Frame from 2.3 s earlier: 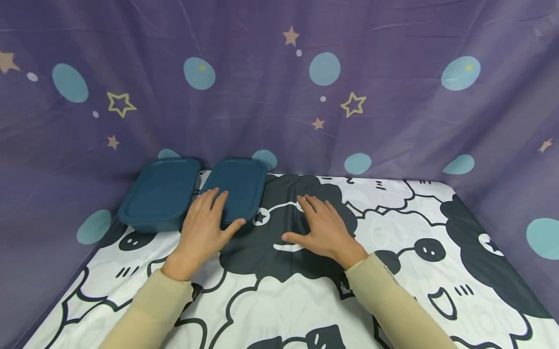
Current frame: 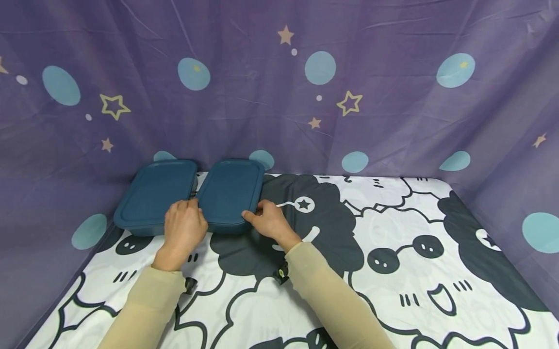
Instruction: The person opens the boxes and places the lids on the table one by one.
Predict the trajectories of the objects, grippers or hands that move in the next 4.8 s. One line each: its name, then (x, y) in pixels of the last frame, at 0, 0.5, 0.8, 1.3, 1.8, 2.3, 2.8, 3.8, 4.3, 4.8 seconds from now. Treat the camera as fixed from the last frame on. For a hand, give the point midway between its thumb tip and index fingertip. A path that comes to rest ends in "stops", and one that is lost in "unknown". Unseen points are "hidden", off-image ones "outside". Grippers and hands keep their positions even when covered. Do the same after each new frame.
dark teal box lid: (230, 191) (231, 191) (233, 192) (232, 192) (232, 192) (233, 192) (237, 193) (246, 192) (253, 193) (258, 194)
dark teal box base: (226, 229) (228, 229) (231, 230) (231, 231) (228, 231) (228, 231) (231, 231) (241, 231) (248, 231) (256, 231)
left hand: (192, 205) (194, 206) (195, 205) (192, 205) (189, 205) (191, 208) (197, 209) (209, 209) (216, 210) (222, 210)
right hand: (243, 212) (246, 213) (248, 213) (250, 209) (250, 209) (252, 209) (257, 207) (269, 207) (275, 206) (281, 206)

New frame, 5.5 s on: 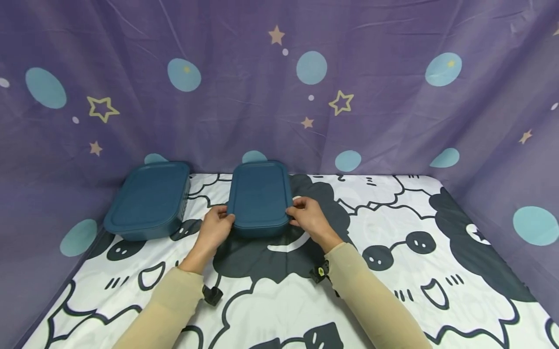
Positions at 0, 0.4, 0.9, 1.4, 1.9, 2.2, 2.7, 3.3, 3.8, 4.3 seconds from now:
dark teal box lid: (260, 193) (264, 194) (270, 192) (276, 193) (281, 193) (285, 194) (291, 193) (297, 193) (303, 194) (308, 194)
dark teal box base: (260, 232) (264, 232) (269, 231) (276, 232) (281, 232) (285, 232) (291, 232) (298, 232) (305, 232) (310, 233)
left hand: (224, 210) (228, 211) (234, 210) (240, 210) (246, 210) (250, 211) (255, 211) (262, 211) (269, 210) (274, 211)
right hand: (282, 206) (286, 206) (292, 207) (298, 208) (304, 207) (308, 207) (313, 208) (320, 209) (326, 209) (332, 208)

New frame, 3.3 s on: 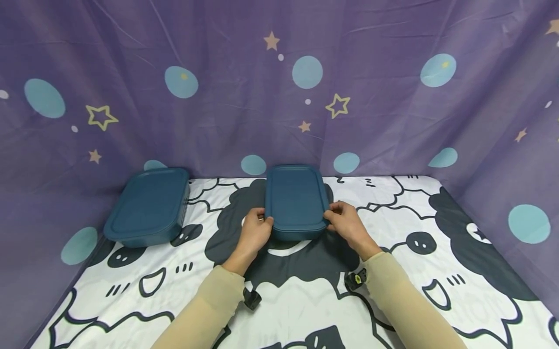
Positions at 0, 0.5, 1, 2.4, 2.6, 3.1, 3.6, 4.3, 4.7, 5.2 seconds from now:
dark teal box lid: (296, 196) (302, 196) (307, 197) (318, 196) (320, 196) (326, 196) (331, 197) (337, 197) (340, 196) (343, 196)
dark teal box base: (298, 235) (305, 235) (310, 235) (321, 235) (324, 236) (331, 236) (336, 236) (342, 236) (346, 236) (349, 236)
left hand: (262, 214) (268, 213) (273, 214) (286, 215) (288, 215) (295, 215) (300, 215) (307, 215) (309, 214) (312, 213)
right hand: (319, 211) (326, 211) (331, 210) (343, 211) (346, 211) (352, 212) (358, 211) (365, 211) (367, 209) (370, 209)

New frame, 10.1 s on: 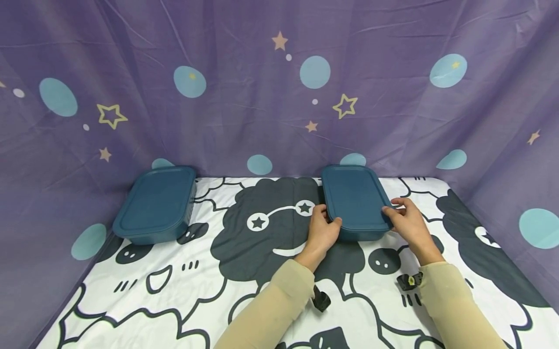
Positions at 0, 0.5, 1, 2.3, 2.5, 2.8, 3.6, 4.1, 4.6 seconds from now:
right hand: (382, 203) (382, 205) (381, 205) (380, 207) (380, 207) (383, 204) (368, 207) (357, 217) (348, 228)

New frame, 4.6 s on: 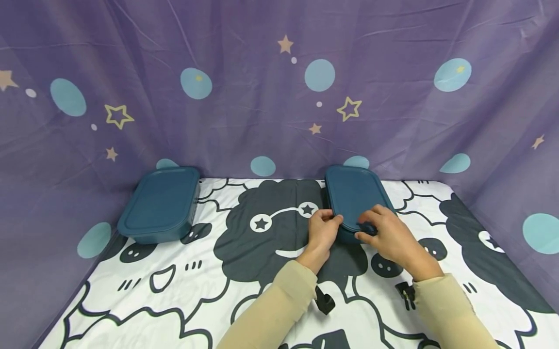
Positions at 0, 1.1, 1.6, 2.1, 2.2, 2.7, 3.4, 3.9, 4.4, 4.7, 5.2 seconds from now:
dark teal box lid: (359, 198) (359, 198) (359, 197) (359, 198) (360, 198) (360, 198) (362, 198) (362, 197) (364, 194) (366, 190) (368, 187)
right hand: (351, 230) (355, 233) (356, 233) (356, 232) (357, 232) (358, 231) (364, 229) (364, 228) (366, 226) (373, 223) (376, 219)

